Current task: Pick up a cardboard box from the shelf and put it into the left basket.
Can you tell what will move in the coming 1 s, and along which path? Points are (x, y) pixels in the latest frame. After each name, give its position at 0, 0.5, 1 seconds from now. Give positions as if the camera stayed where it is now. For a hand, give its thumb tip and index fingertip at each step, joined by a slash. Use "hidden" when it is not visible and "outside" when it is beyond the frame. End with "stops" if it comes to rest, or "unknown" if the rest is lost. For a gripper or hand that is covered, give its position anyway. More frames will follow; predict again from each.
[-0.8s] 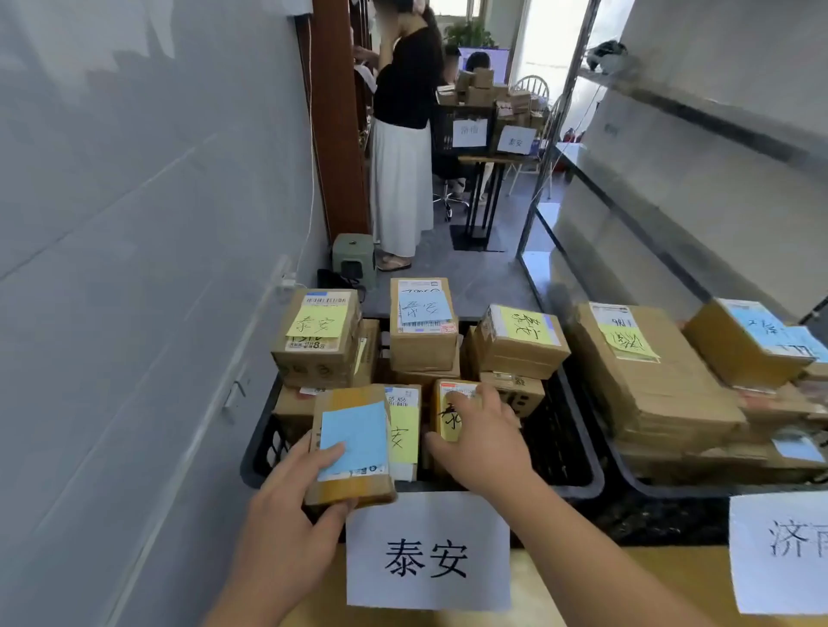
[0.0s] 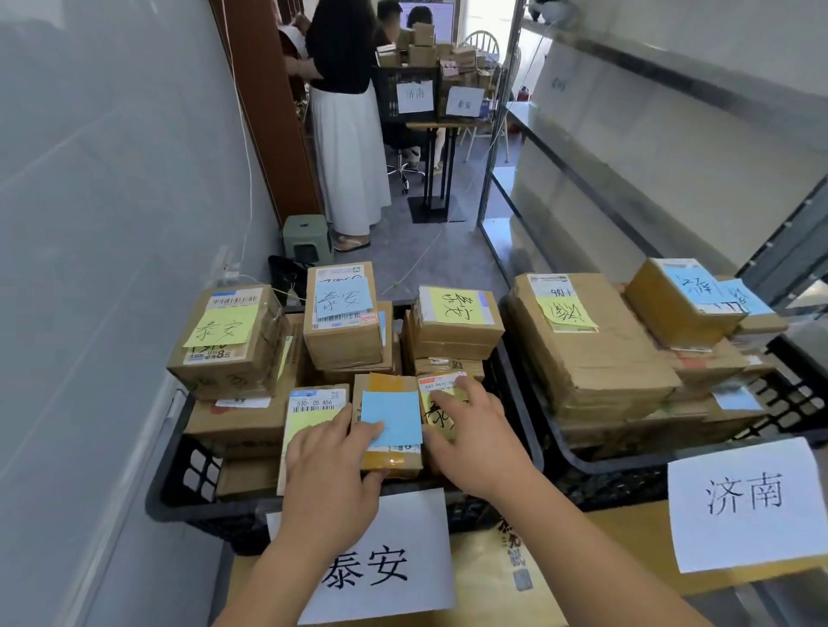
left hand: (383, 483)/(380, 432) (397, 482)/(378, 459) (392, 470)/(378, 433)
right hand: (425, 422)/(435, 384) (439, 437)/(437, 388) (426, 437)/(429, 388)

